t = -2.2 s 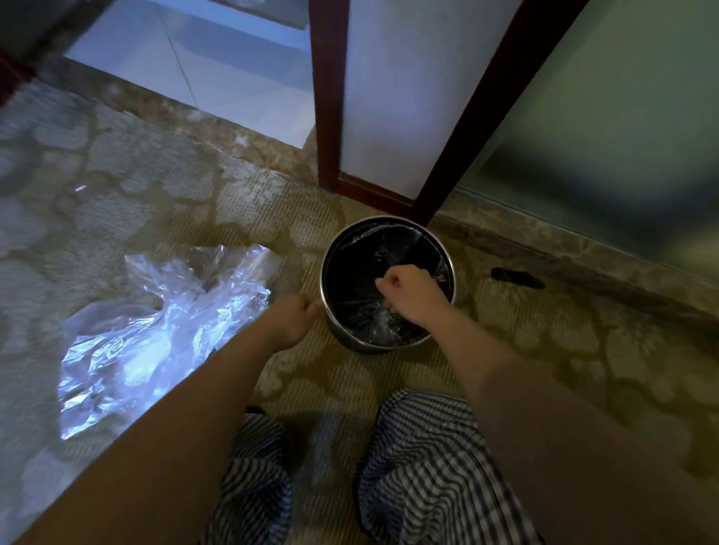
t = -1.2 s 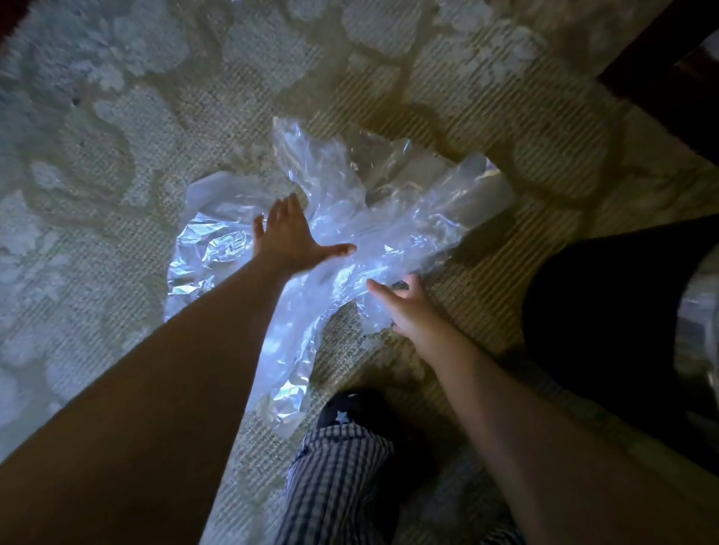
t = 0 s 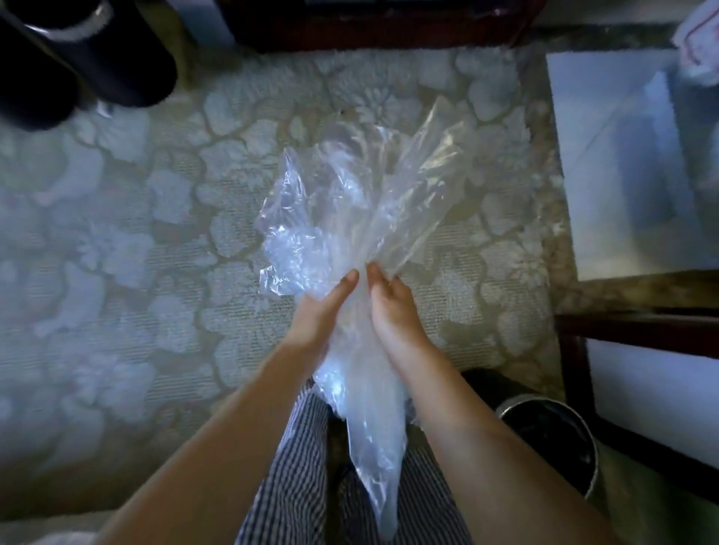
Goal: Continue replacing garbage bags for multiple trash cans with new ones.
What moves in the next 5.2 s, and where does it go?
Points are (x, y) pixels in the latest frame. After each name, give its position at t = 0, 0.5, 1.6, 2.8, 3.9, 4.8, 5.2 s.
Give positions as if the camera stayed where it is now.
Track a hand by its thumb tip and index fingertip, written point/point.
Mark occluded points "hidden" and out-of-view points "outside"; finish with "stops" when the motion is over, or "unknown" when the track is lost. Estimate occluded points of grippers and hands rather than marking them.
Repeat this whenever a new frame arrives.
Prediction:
bunch of clear plastic bags: (354, 270) (22, 157) outside outside outside outside outside
left hand: (363, 278)/(367, 273) (89, 158)/(142, 168) outside outside outside outside outside
right hand: (370, 261)/(363, 268) (101, 160)/(120, 196) outside outside outside outside outside

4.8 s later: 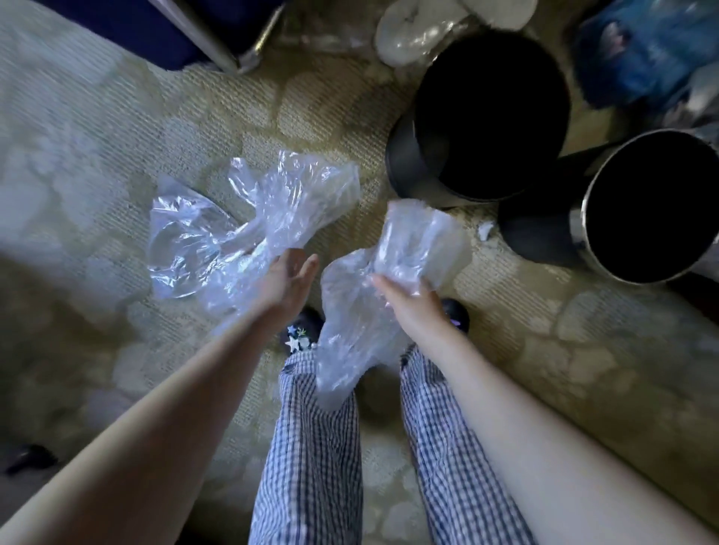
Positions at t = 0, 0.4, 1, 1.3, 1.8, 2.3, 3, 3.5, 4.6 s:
single clear plastic bag: (376, 292) (442, 280) (651, 356) (658, 380) (658, 342) outside (611, 371) (551, 393) (574, 379)
left hand: (312, 254)/(308, 259) (414, 186)/(423, 203) (566, 289)/(511, 350) (611, 298)/(568, 372) (426, 270)/(447, 318) outside (476, 234)/(503, 320) (556, 316)/(552, 385) (433, 310)/(436, 338)
right hand: (370, 277)/(397, 276) (395, 326)/(408, 285) outside outside outside outside outside (576, 369)/(548, 367) outside

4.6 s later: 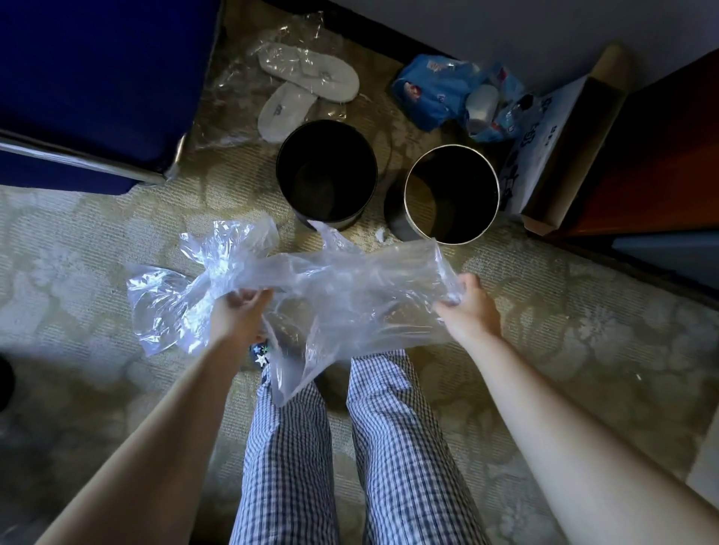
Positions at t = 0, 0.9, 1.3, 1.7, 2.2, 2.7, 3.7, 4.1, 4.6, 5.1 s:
single clear plastic bag: (348, 303) (353, 258) (343, 224) (316, 174) (330, 190) (324, 218) (322, 172) (322, 175) (324, 164) (327, 191)
left hand: (268, 290)/(267, 301) (232, 232)/(230, 238) (248, 159)/(266, 188) (269, 106)/(265, 94) (292, 150)/(283, 150) (305, 173)/(302, 179) (301, 146)/(260, 128) (316, 191)/(315, 158) (304, 129)/(298, 111) (280, 160)/(285, 165)
right hand: (435, 301)/(455, 278) (408, 166)/(399, 181) (411, 137)/(397, 145) (343, 102)/(347, 97) (346, 152)/(352, 150) (322, 179)/(330, 182) (364, 159)/(368, 150) (376, 147)/(379, 153) (374, 106)/(368, 106) (382, 153)/(392, 150)

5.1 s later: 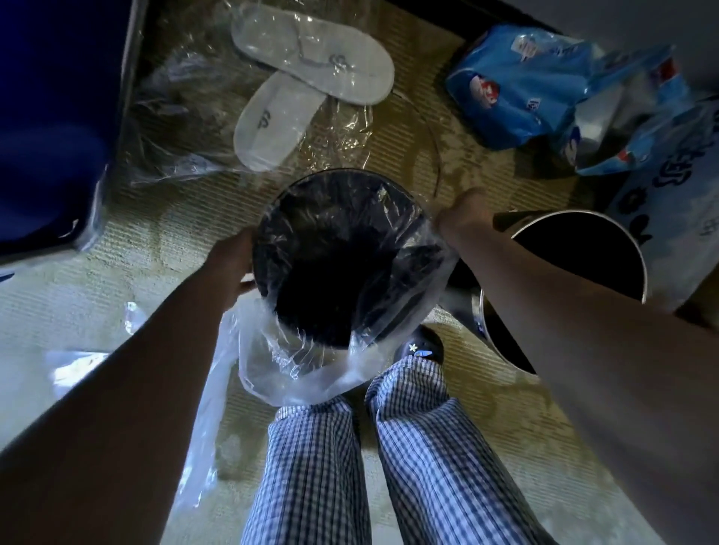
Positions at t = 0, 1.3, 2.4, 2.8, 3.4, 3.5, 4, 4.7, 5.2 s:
single clear plastic bag: (343, 281) (345, 256) (352, 265) (360, 276) (362, 298) (357, 293) (338, 270) (342, 279) (359, 309)
left hand: (263, 230)/(270, 242) (247, 304)/(260, 297) (377, 324)/(379, 294) (381, 326)/(377, 295) (407, 294)/(400, 271) (413, 281)/(404, 263) (410, 268)/(392, 279) (391, 209)/(393, 194) (447, 232)/(430, 253)
right hand: (439, 214)/(452, 202) (436, 300)/(419, 303) (420, 334)/(417, 292) (419, 336)/(428, 285) (437, 298)/(451, 257) (438, 275)/(457, 237) (435, 225)/(410, 223) (433, 212)/(408, 203) (490, 220)/(473, 230)

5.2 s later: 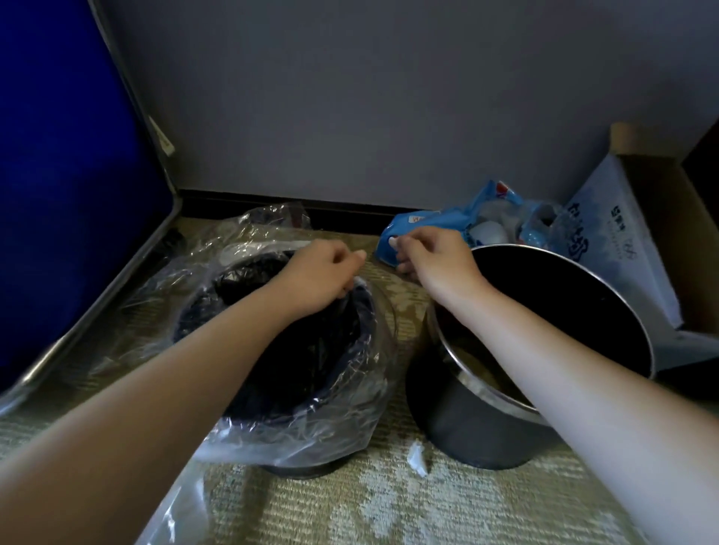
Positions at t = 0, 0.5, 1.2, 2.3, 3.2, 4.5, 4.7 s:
black trash can shell with silver rim: (522, 354) (512, 358) (510, 355) (248, 57) (252, 252) (290, 373) (272, 384)
left hand: (364, 250)/(358, 277) (463, 286)/(438, 304) (433, 277)/(418, 291) outside (15, 55)/outside (185, 290)/(186, 318) (135, 296)/(145, 301)
right hand: (398, 235)/(388, 247) (566, 259)/(571, 248) (604, 279)/(614, 299) outside (365, 41)/(397, 77) (301, 244)/(328, 254) (178, 272)/(217, 281)

